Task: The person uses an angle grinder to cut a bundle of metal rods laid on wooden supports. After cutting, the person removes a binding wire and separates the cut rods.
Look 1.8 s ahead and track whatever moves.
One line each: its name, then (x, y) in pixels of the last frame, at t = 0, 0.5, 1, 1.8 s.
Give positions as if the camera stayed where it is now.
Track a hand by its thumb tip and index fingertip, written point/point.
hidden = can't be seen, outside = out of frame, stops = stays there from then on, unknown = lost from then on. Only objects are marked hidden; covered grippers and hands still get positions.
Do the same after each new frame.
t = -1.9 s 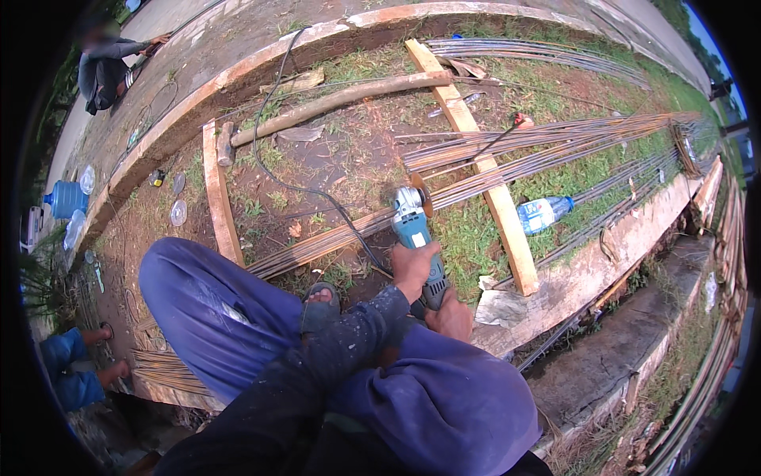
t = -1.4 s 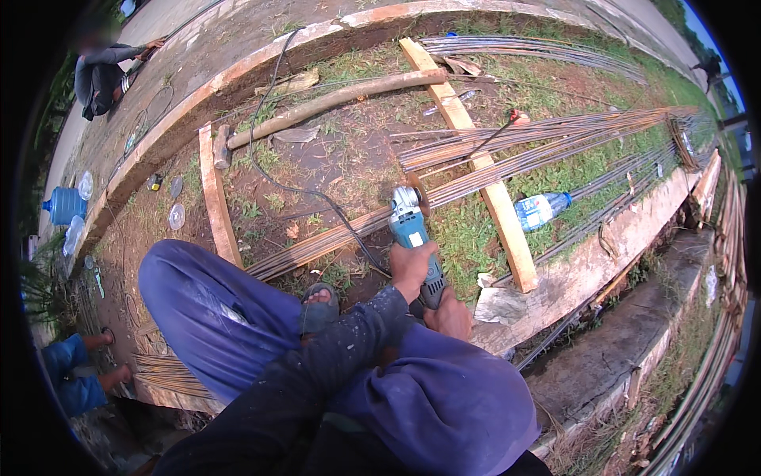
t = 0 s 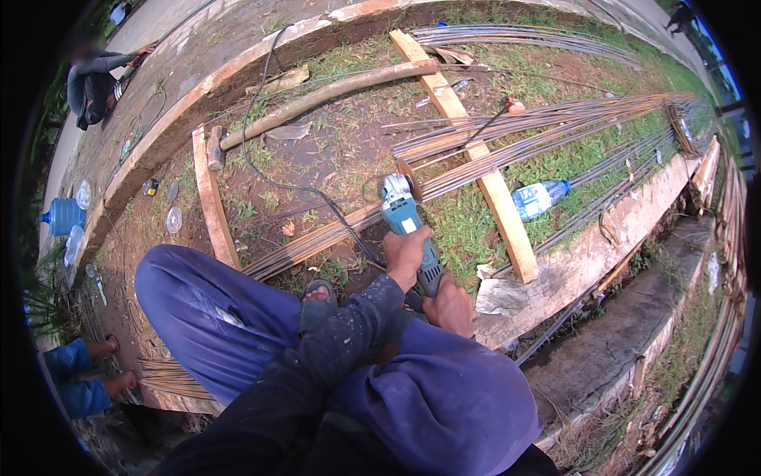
right hand: (431, 297)/(443, 288) (432, 297)/(444, 287) (433, 297)/(446, 286) (404, 299)/(437, 294)

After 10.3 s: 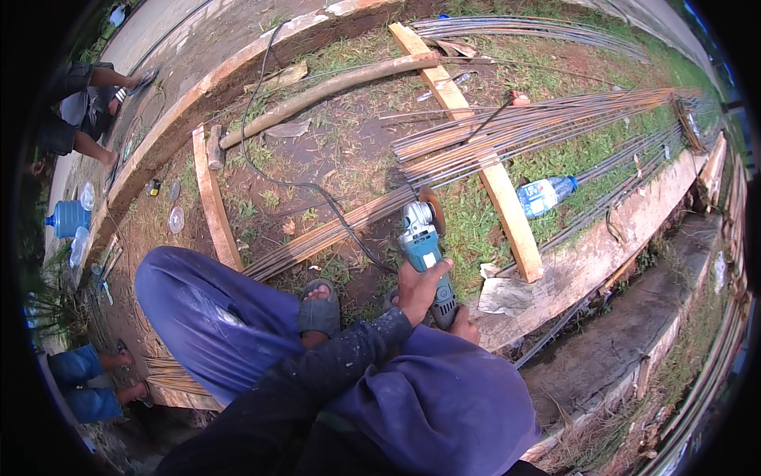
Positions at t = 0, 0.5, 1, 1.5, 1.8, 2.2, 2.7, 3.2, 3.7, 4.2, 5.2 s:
teal angle grinder: (426, 257) (466, 266) (466, 252) (443, 249) (424, 230) (420, 231) (345, 102) (139, 29) (227, 100) (292, 144) (282, 144)
black power cord: (303, 184) (303, 184) (303, 184) (303, 184) (303, 184) (303, 184) (303, 184) (303, 184) (304, 201) (191, 190) (157, 158)
left hand: (448, 261)/(440, 262) (465, 279)/(436, 269) (471, 288)/(444, 270) (472, 273)/(460, 258) (453, 251)/(444, 239) (451, 252)/(442, 238) (249, 274)/(259, 227) (334, 269)/(335, 197) (312, 227)/(309, 221) (181, 192)/(176, 190) (130, 147)/(142, 121)
right hand: (436, 328)/(458, 314) (463, 328)/(487, 314) (461, 317)/(482, 304) (449, 311)/(471, 302) (435, 297)/(458, 287) (431, 294)/(455, 288) (426, 207)/(462, 140) (294, 65)/outside (346, 82)/(325, 48) (362, 119)/(346, 104) (338, 128)/(332, 123)

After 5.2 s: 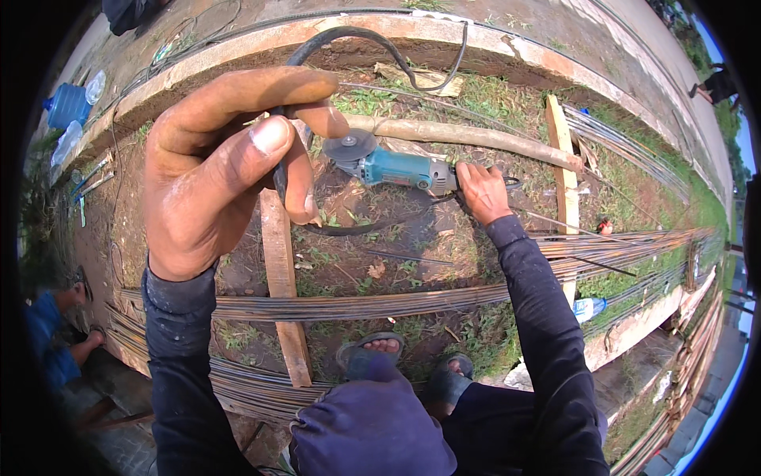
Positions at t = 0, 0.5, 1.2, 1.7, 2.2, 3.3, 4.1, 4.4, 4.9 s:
black power cord: (281, 149) (222, 142) (234, 143) (248, 165) stops
bundle of rusty metal rods: (327, 308) (327, 308) (327, 308) (327, 308) (327, 308) (365, 325) (474, 365) stops
thin binding wire: hidden hidden hidden hidden hidden (505, 298) (443, 312) stops
left hand: (263, 128)/(307, 68) (214, 136)/(223, 113) (232, 141)/(233, 127) (257, 174)/(244, 162) (416, 316)/(417, 269) (370, 323)/(369, 308) (449, 309)/(451, 301) (448, 308)/(444, 303) (447, 302)/(449, 299)
right hand: (465, 180)/(463, 173) (451, 199)/(459, 177) (449, 204)/(460, 182) (443, 205)/(454, 177) (446, 220)/(454, 189) (508, 314)/(513, 306) (443, 316)/(438, 314) (450, 320)/(443, 315) (457, 314)/(451, 311)

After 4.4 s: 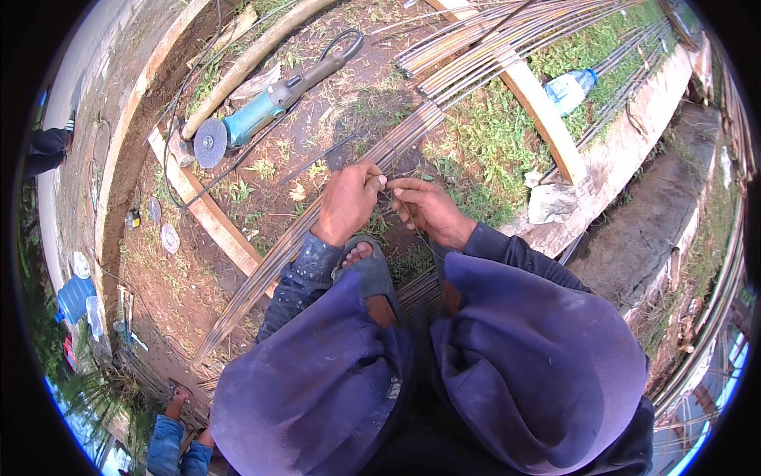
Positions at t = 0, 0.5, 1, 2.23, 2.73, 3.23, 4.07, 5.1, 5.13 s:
thin binding wire: (386, 187) (384, 181) (397, 197) hidden (404, 187) (407, 164) (405, 187) stops
left hand: (382, 179)/(379, 177) (373, 173)/(378, 169) (429, 206)/(432, 202) (441, 192)/(433, 176) (371, 180)/(374, 186) (394, 202)/(398, 181) (373, 181)/(392, 176) (391, 203)/(391, 199) (388, 197)/(388, 193)
right hand: (399, 190)/(390, 189) (403, 178)/(394, 180) (389, 168)/(388, 175) (373, 202)/(377, 204) (438, 171)/(427, 175) (423, 141)/(416, 148) (437, 163)/(427, 167) (435, 163)/(428, 172) (433, 173)/(424, 180)

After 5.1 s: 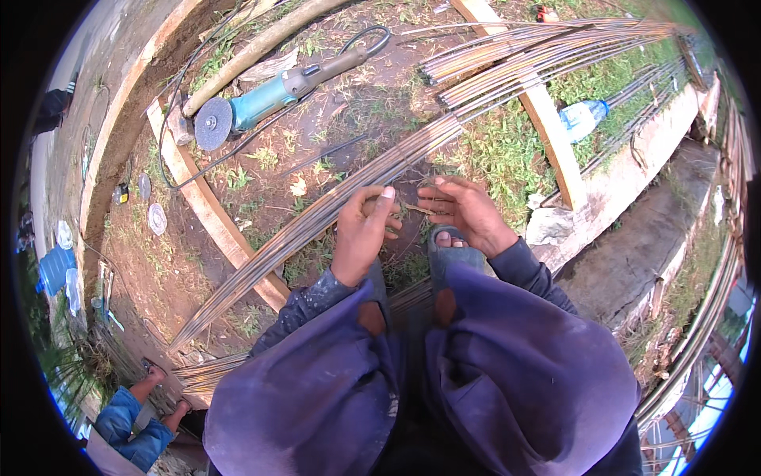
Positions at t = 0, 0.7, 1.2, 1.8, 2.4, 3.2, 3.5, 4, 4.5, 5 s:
thin binding wire: (408, 186) (417, 186) (424, 187) (422, 177) (428, 191) (412, 174) (415, 153) (539, 164) (523, 167) hidden
left hand: (394, 199)/(393, 195) (421, 205)/(431, 190) (383, 184)/(396, 188) (399, 214)/(402, 202) (415, 201)/(426, 193) (399, 177)/(401, 174) (383, 174)/(388, 173) (364, 114)/(361, 110) (343, 97)/(338, 91) (323, 168)/(322, 161)
right hand: (441, 179)/(430, 185) (382, 203)/(385, 199) (432, 190)/(433, 175) (443, 161)/(438, 166) (435, 177)/(427, 175) (425, 166)/(417, 171) (452, 125)/(440, 127) (542, 166)/(538, 166) (528, 165)/(532, 157) (488, 134)/(488, 121)

